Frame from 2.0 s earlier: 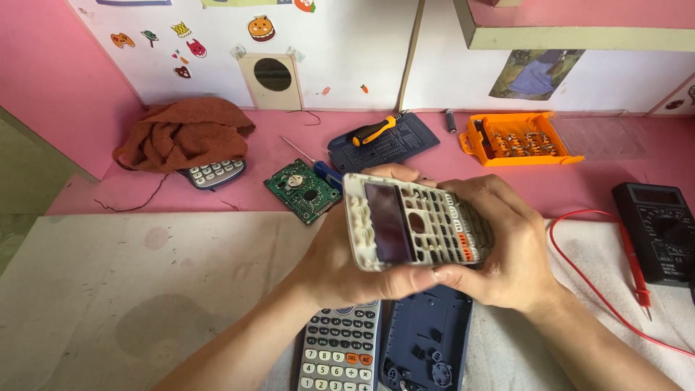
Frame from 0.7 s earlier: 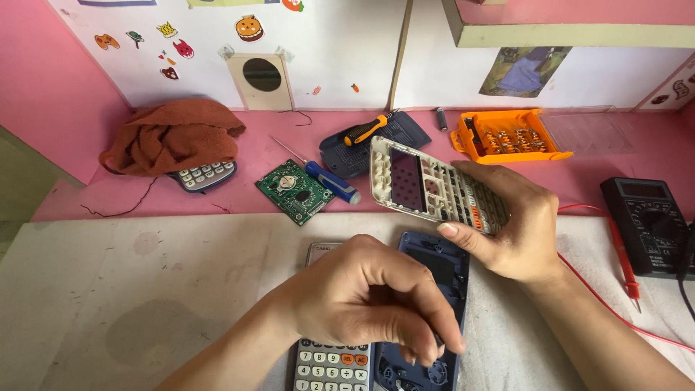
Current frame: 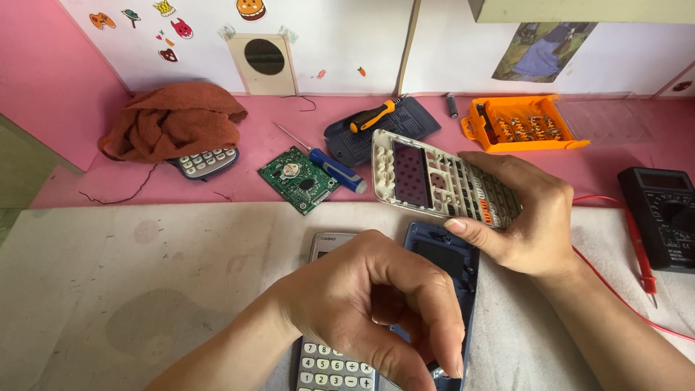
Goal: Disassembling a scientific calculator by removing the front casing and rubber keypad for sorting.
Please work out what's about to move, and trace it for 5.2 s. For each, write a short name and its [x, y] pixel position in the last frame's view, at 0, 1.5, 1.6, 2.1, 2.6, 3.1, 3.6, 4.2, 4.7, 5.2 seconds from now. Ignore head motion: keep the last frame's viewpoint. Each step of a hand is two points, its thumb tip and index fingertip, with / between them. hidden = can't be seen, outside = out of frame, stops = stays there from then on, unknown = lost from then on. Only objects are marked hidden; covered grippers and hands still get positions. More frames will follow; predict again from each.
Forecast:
white calculator front casing: [443, 182] [446, 186] [444, 188] [453, 189] [446, 193] [430, 233] [421, 246] [418, 255] stops
small black RCL key: [437, 373] [359, 209] hidden hidden hidden hidden hidden [388, 188] [390, 191] hidden
left hand: [424, 390]/[450, 358] [353, 201]/[370, 206] [341, 179]/[358, 176] [375, 186]/[384, 167] [383, 186]/[394, 190] [355, 152]/[367, 155] [369, 162]/[379, 168] [384, 177]/[390, 183] [386, 180]/[392, 188] [387, 184]/[393, 190]
right hand: [447, 222]/[464, 158] [466, 227]/[464, 162] [472, 230]/[462, 165] [511, 236]/[467, 170] [502, 240]/[458, 173] [469, 270]/[433, 195] [457, 280]/[426, 205] [450, 289]/[413, 215] [447, 293]/[405, 218] [450, 293]/[404, 216]

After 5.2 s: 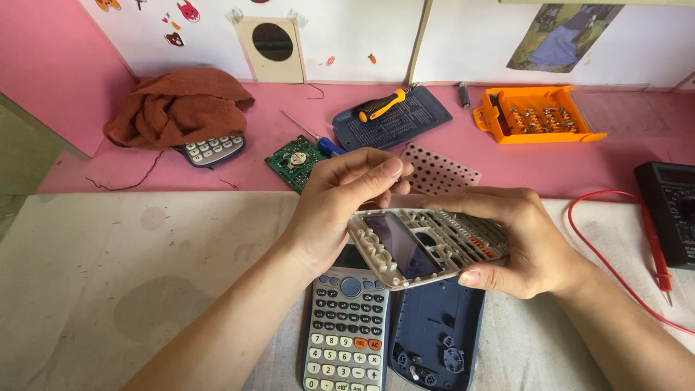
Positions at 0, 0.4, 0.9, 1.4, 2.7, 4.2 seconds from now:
white calculator front casing: [429, 245] [429, 244] [428, 243] [431, 244] [464, 180] [461, 169]
left hand: [396, 169]/[402, 175] [399, 171]/[405, 175] [400, 171]/[407, 173] [401, 175]/[412, 175] [419, 271]/[422, 280] [449, 374]/[480, 335]
right hand: [461, 279]/[413, 202] [460, 276]/[416, 201] [460, 275]/[421, 202] [460, 273]/[416, 202] [485, 227]/[477, 157] [469, 207]/[479, 153]

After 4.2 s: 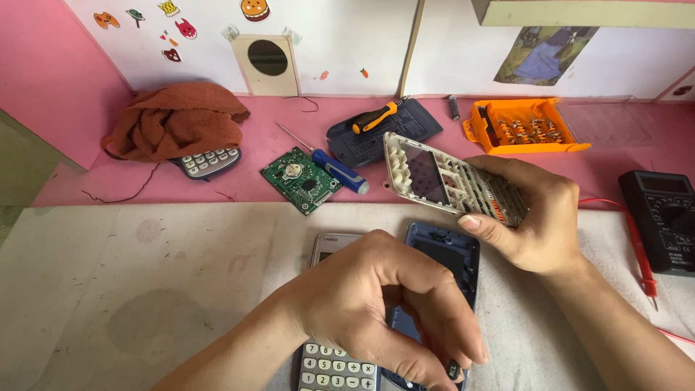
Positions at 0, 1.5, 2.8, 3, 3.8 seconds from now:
white calculator front casing: [454, 182] [440, 193] [459, 182] [470, 184] [476, 188]
small black RCL key: [453, 369] hidden [348, 199] [362, 174] [367, 252]
left hand: [444, 389]/[473, 349] [376, 318]/[394, 296] [340, 204]/[354, 189] [356, 185]/[368, 166] [356, 248]/[387, 254]
right hand: [462, 220]/[470, 166] [449, 230]/[458, 171] [515, 228]/[468, 173] [524, 231]/[471, 175] [523, 228]/[468, 177]

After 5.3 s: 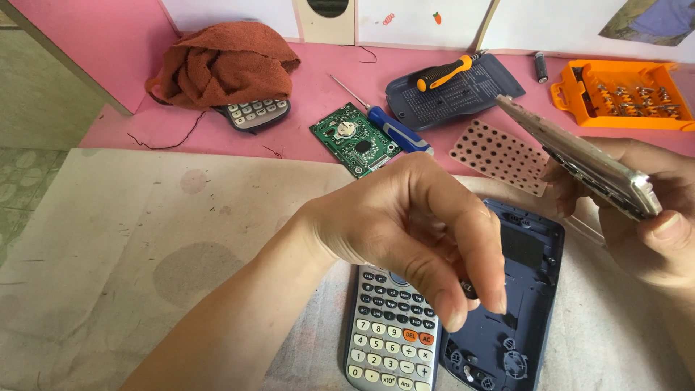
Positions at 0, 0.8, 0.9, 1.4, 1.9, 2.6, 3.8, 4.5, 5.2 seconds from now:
white calculator front casing: [581, 160] [582, 159] [581, 160] [589, 146] [594, 137] [626, 133] [546, 319] [554, 312] [547, 301]
small black RCL key: [468, 289] [466, 316] [464, 317] [457, 311] [477, 331] hidden [521, 275] hidden hidden
left hand: [447, 319]/[496, 291] [443, 354]/[500, 319] [443, 355]/[497, 322] [438, 351]/[481, 315] [452, 355]/[505, 335] [515, 230]/[539, 202] [515, 280]/[536, 268] [489, 246]/[542, 251] [509, 235]/[532, 222]
right hand: [659, 222]/[568, 155] [656, 217]/[567, 169] [658, 218]/[569, 166] unknown

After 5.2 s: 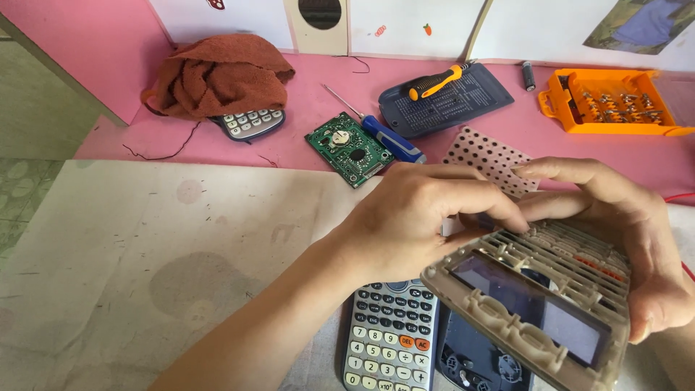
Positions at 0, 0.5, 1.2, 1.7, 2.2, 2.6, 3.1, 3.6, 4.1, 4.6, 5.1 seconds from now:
white calculator front casing: [538, 299] [520, 287] [503, 260] [500, 271] [524, 220] [527, 200] [521, 193] [522, 181] [520, 177] [510, 176] [523, 173]
small black calculator key: hidden hidden hidden hidden hidden hidden hidden hidden [578, 358] [532, 332] [468, 191]
left hand: [500, 236]/[521, 223] [497, 235]/[514, 226] [483, 245]/[484, 210] [466, 246]/[454, 251] [464, 345]/[479, 359] [458, 359]/[479, 362] [480, 318]/[499, 332] [520, 317]/[551, 325] [581, 389]/[601, 327] [539, 354]/[563, 323] [484, 207]/[491, 186]
right hand: [630, 321]/[524, 167] [608, 314]/[509, 179] [573, 298]/[502, 177] [576, 308]/[502, 185] [606, 262]/[542, 154] [604, 247]/[543, 153] [598, 240]/[541, 153] [603, 228]/[547, 149] [604, 226]/[548, 149] [592, 225]/[539, 149] [605, 222]/[540, 149]

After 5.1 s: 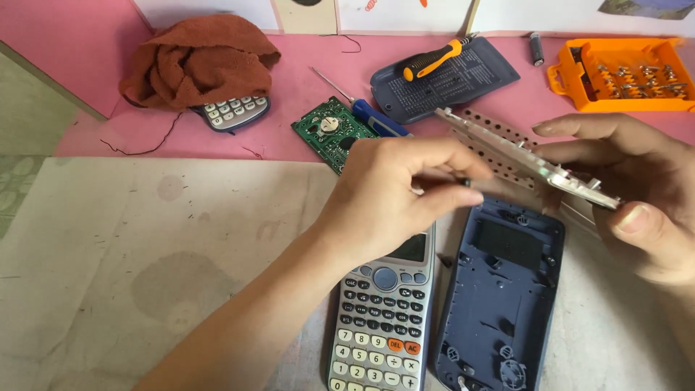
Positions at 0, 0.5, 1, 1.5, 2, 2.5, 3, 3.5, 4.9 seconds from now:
white calculator front casing: [527, 160] [530, 159] [526, 161] [571, 176] [613, 245] [536, 316] [530, 283] [558, 209] [566, 170]
small black calculator key: [464, 181] [447, 144] hidden hidden hidden [506, 286] hidden hidden hidden
small black calculator key: [446, 262] [446, 262] [446, 262] [446, 262] [446, 262] [446, 262] [446, 262] [446, 262] [542, 302]
left hand: [482, 199]/[488, 176] [464, 160]/[458, 130] [446, 138]/[454, 111] [461, 144]/[475, 109] [505, 190]/[522, 163] [493, 284]/[501, 270] [441, 177]/[467, 172] [446, 259]/[464, 245] [543, 326]/[557, 297]
right hand: [619, 215]/[547, 131] [617, 215]/[546, 128] [611, 216]/[541, 134] [671, 215]/[544, 141] [615, 247]/[543, 145] [638, 378]/[502, 184] [621, 324]/[530, 150] [662, 255]/[589, 117] [674, 232]/[600, 101]

